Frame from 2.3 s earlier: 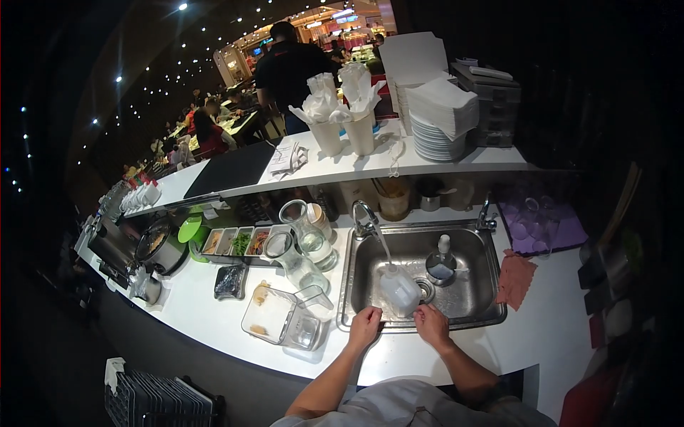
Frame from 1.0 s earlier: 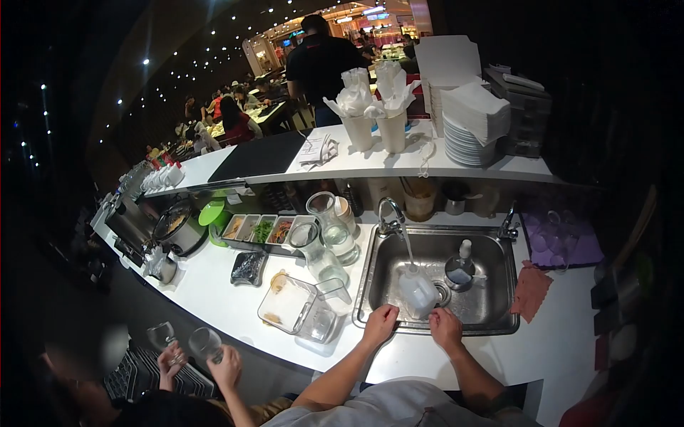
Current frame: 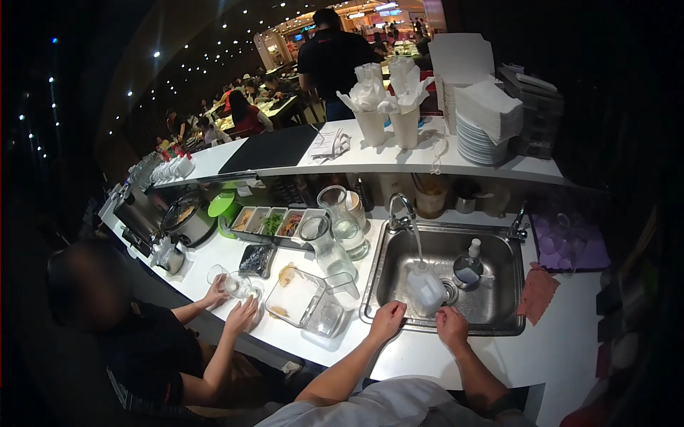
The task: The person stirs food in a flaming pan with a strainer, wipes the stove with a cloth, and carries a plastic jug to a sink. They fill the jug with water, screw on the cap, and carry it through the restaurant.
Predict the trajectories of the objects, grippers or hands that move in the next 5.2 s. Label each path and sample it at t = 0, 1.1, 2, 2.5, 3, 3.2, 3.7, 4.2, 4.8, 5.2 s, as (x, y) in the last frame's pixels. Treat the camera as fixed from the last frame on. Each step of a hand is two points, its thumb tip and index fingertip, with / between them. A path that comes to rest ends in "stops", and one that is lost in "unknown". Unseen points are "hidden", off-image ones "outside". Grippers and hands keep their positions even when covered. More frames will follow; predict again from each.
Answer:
white plastic jug: (425, 289) (425, 289) (425, 282) (425, 281) (425, 280) (425, 279) (428, 289) (466, 292) (231, 396) (165, 359)
red screw cap: hidden hidden hidden (407, 244) (401, 239) (398, 235) (402, 260) (438, 264) (208, 378) (147, 355)
left hand: (404, 306)/(404, 308) (402, 307)/(404, 310) (402, 237)/(407, 238) (406, 228)/(412, 234) (399, 225)/(404, 229) (395, 221)/(403, 223) (413, 255)/(408, 259) (448, 252)/(437, 253) (212, 377)/(207, 365) (145, 349)/(144, 340)
right hand: (438, 316)/(441, 313) (439, 315)/(441, 313) (427, 289)/(435, 281) (427, 291)/(436, 282) (428, 289)/(437, 281) (428, 290)/(437, 281) (434, 293)/(438, 280) (471, 278)/(474, 261) (237, 382)/(241, 374) (163, 351)/(167, 346)

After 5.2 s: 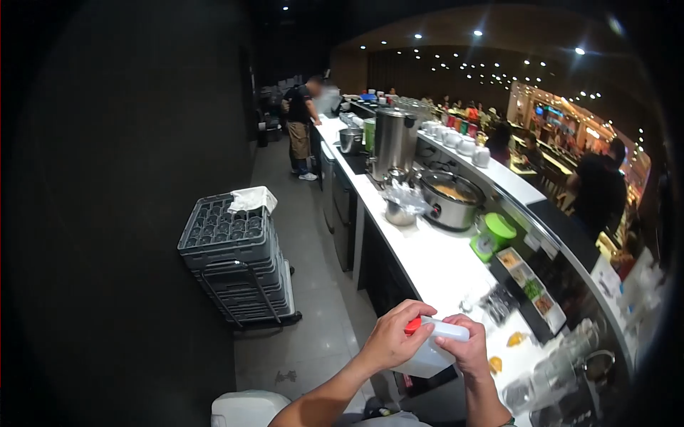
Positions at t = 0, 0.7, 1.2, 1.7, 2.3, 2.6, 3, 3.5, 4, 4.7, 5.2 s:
white plastic jug: (432, 349) (339, 202) (330, 162) (299, 141) (285, 126) (276, 128) (264, 124) (271, 120) (277, 133) (281, 139) (274, 133)
red screw cap: (413, 326) (322, 186) (322, 152) (289, 136) (279, 125) (269, 128) (259, 123) (267, 120) (275, 132) (279, 139) (271, 135)
left hand: (426, 321)/(432, 308) (330, 182)/(319, 176) (328, 149)/(325, 148) (294, 134)/(292, 135) (283, 123)/(283, 124) (273, 126)/(271, 127) (262, 122)/(261, 122) (257, 125)/(257, 124) (251, 124)/(251, 125) (248, 122)/(247, 122) (236, 125)/(235, 126)
right hand: (438, 339)/(444, 335) (338, 199)/(344, 199) (329, 157)/(333, 158) (298, 140)/(300, 140) (285, 126)/(287, 126) (275, 127)/(277, 129) (264, 124)/(266, 125) (271, 120)/(273, 120) (277, 133)/(280, 133) (280, 138)/(283, 139) (274, 132)/(276, 132)

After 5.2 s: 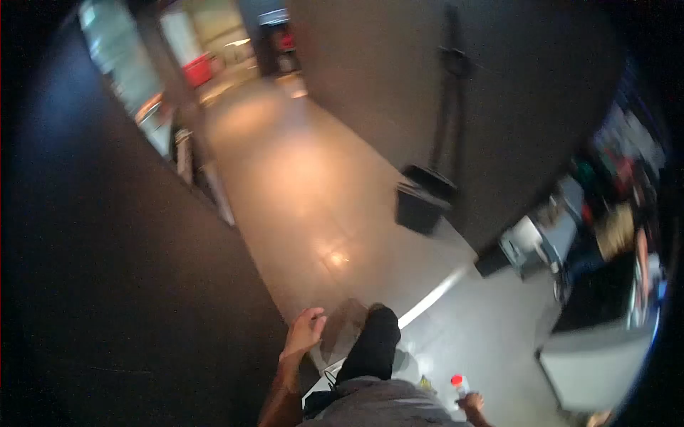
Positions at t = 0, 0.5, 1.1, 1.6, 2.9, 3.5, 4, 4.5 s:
white plastic jug: (460, 397) (460, 285) hidden hidden (271, 69) (255, 68) (242, 57) hidden
red screw cap: (456, 380) (454, 275) hidden hidden (272, 67) (254, 68) (243, 56) hidden
clear plastic strip curtain: (214, 43) (214, 43) (214, 43) (214, 43) (214, 43) (214, 43) (216, 39) (186, 50)
left hand: (323, 320)/(320, 312) (291, 275)/(287, 272) (297, 225)/(298, 230) (268, 170)/(270, 175) (217, 62)/(216, 64) (191, 41)/(191, 41) (210, 26)/(210, 24) (187, 25)/(185, 24)
right hand: (454, 404)/(467, 397) (457, 302)/(464, 291) (347, 162)/(344, 159) (318, 111)/(321, 111) (270, 67)/(277, 68) (256, 65)/(261, 67) (242, 55)/(246, 56) (243, 56)/(246, 56)

